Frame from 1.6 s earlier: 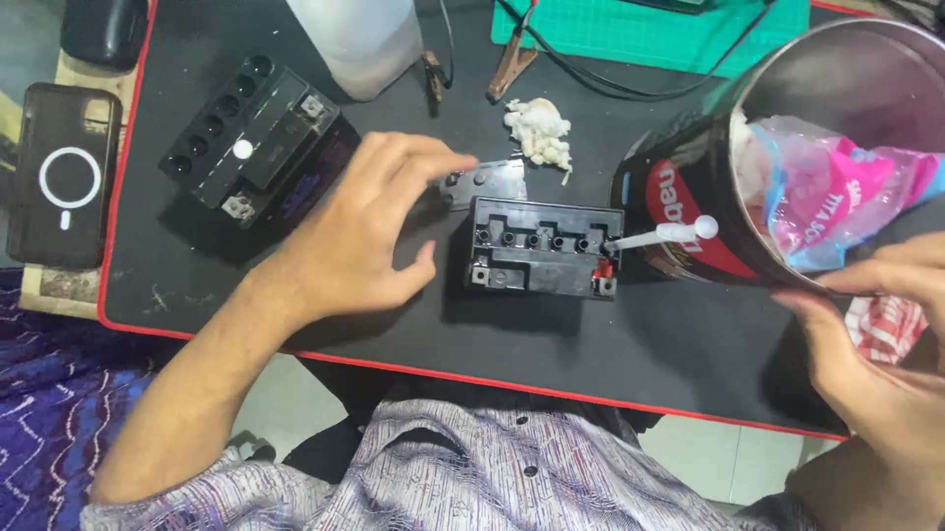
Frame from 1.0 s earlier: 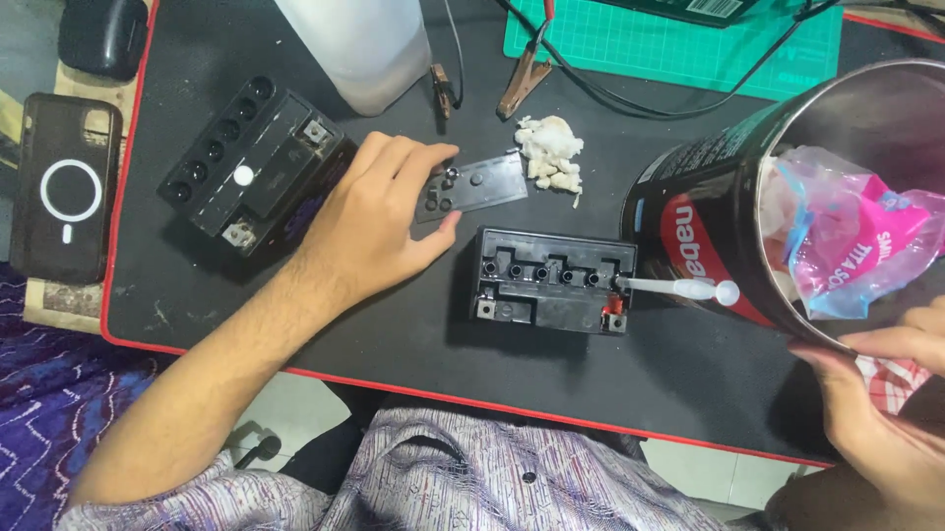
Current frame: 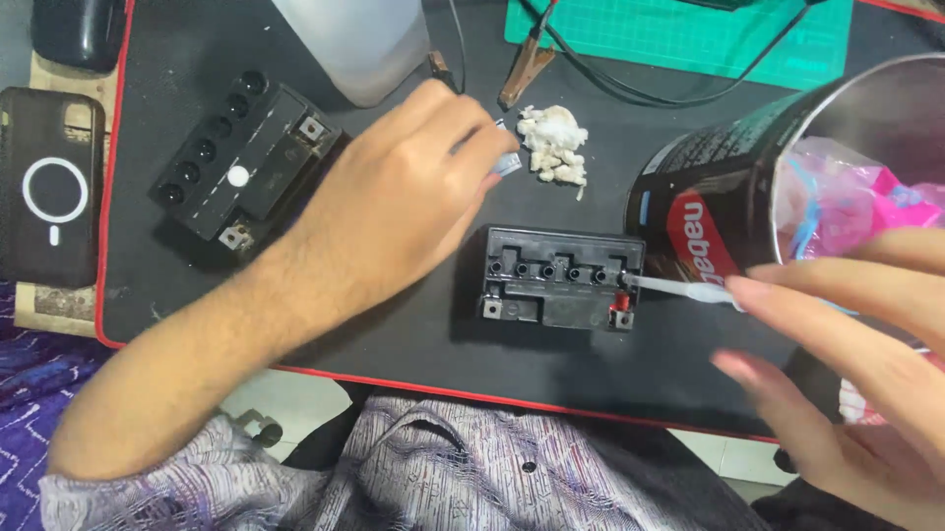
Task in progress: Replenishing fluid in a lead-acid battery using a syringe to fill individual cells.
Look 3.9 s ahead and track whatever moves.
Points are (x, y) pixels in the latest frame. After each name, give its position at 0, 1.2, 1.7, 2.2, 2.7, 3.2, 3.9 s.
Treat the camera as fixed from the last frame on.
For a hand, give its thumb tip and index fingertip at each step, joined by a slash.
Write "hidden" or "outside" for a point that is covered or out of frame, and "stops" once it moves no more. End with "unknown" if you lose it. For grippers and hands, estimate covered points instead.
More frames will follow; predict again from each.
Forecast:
left hand: (473, 166)/(493, 158) (667, 267)/(674, 278) (683, 281)/(685, 278) (685, 287)/(683, 290) (649, 279)/(665, 291) (656, 277)/(664, 284) (647, 274)/(664, 284)

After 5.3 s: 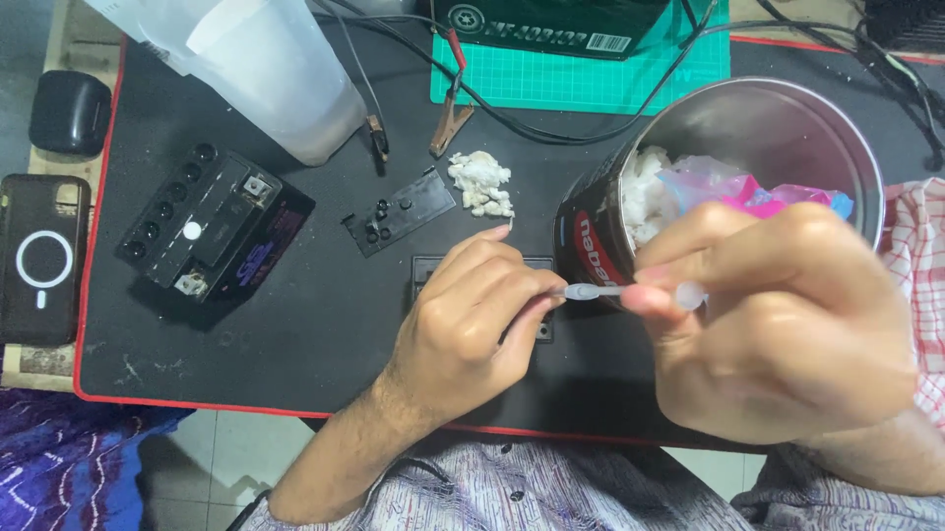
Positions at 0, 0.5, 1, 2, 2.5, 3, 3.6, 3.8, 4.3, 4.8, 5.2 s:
white plastic syringe: (591, 292) (588, 293) (593, 291) (605, 289) (935, 213) outside (814, 126) (777, 126) (748, 161) (743, 165) (761, 160)
left hand: (548, 288)/(551, 293) (549, 288)/(552, 293) (549, 289)/(550, 291) (543, 293)/(550, 288) (486, 329)/(488, 286) (497, 307)/(494, 273) (502, 311)/(494, 277) stops
right hand: (649, 287)/(714, 348) (643, 272)/(709, 341) (662, 286)/(721, 341) (587, 300)/(558, 295) outside outside (925, 51)/(822, 215) (875, 79)/(748, 231) (846, 137)/(691, 191) (823, 164)/(701, 165) (868, 156)/(716, 163)

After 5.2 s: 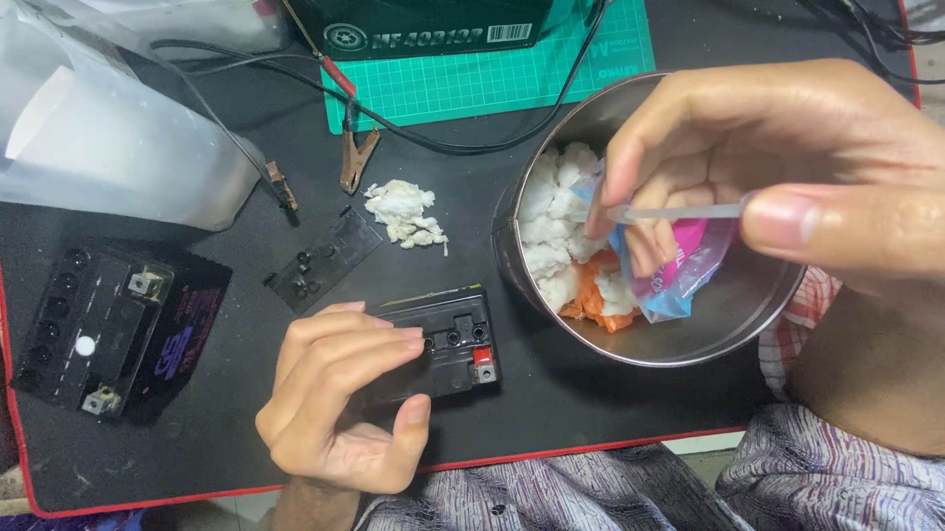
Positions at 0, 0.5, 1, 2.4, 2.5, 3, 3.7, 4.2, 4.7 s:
white plastic syringe: (642, 214) (637, 211) (627, 209) (623, 202) (625, 202) (608, 224) (608, 236) (609, 238) hidden
right hand: (745, 223)/(606, 206) (739, 218)/(644, 204) (708, 199)/(664, 197) (661, 188)/(585, 180) (660, 187)/(580, 179) (644, 228)/(576, 251) (621, 229)/(594, 268) (622, 232)/(595, 266) (601, 234)/(591, 278)

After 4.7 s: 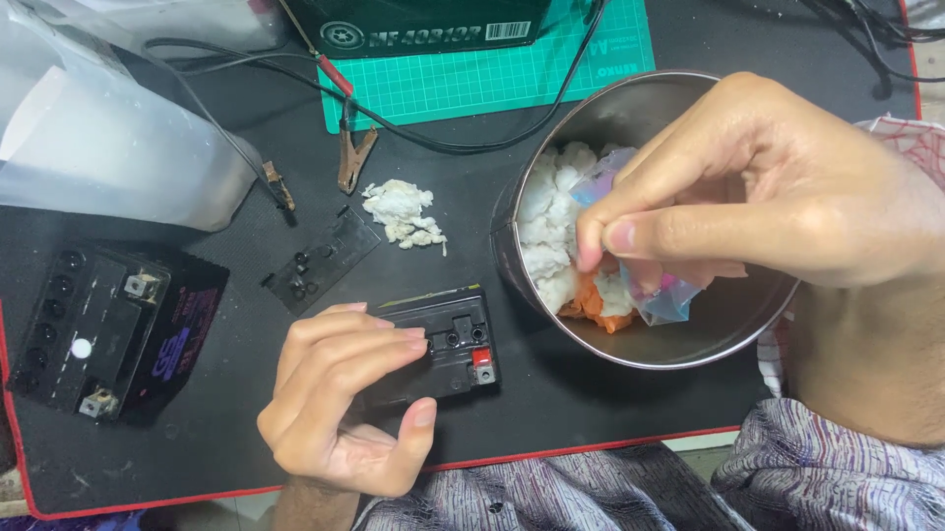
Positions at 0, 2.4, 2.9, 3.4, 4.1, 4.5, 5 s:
white plastic syringe: hidden (678, 173) (655, 201) (689, 233) (710, 283) (729, 217) (771, 221)
left hand: (429, 397)/(418, 352) (643, 218)/(611, 211) (633, 212)/(623, 223) (629, 225)/(632, 250) (668, 269)/(654, 290) (708, 243)/(686, 232) (726, 319)/(717, 242)

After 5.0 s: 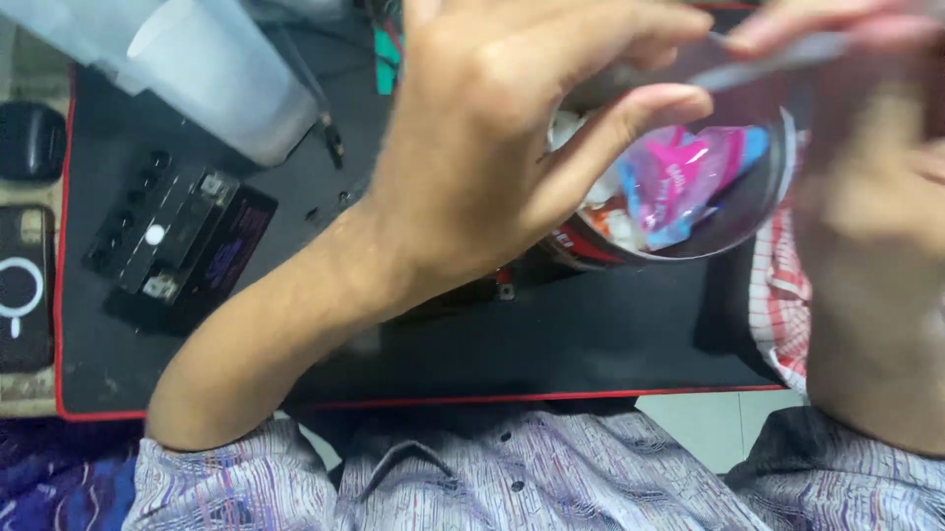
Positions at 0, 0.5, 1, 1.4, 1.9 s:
left hand: (701, 96)/(695, 31) (424, 256)/(408, 246) (515, 225)/(513, 248) (516, 214)/(509, 251) (521, 208)/(506, 241)
right hand: (907, 30)/(797, 30) (522, 266)/(550, 268) (575, 254)/(575, 309) (595, 462)/(581, 325) (532, 251)/(555, 309)

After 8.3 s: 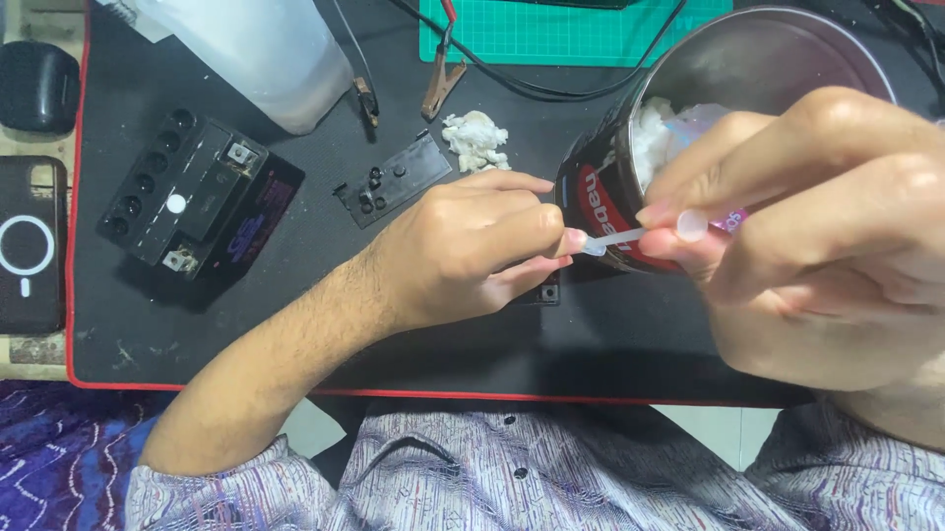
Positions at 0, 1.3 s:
right hand: (649, 210)/(730, 310) (619, 238)/(608, 253)

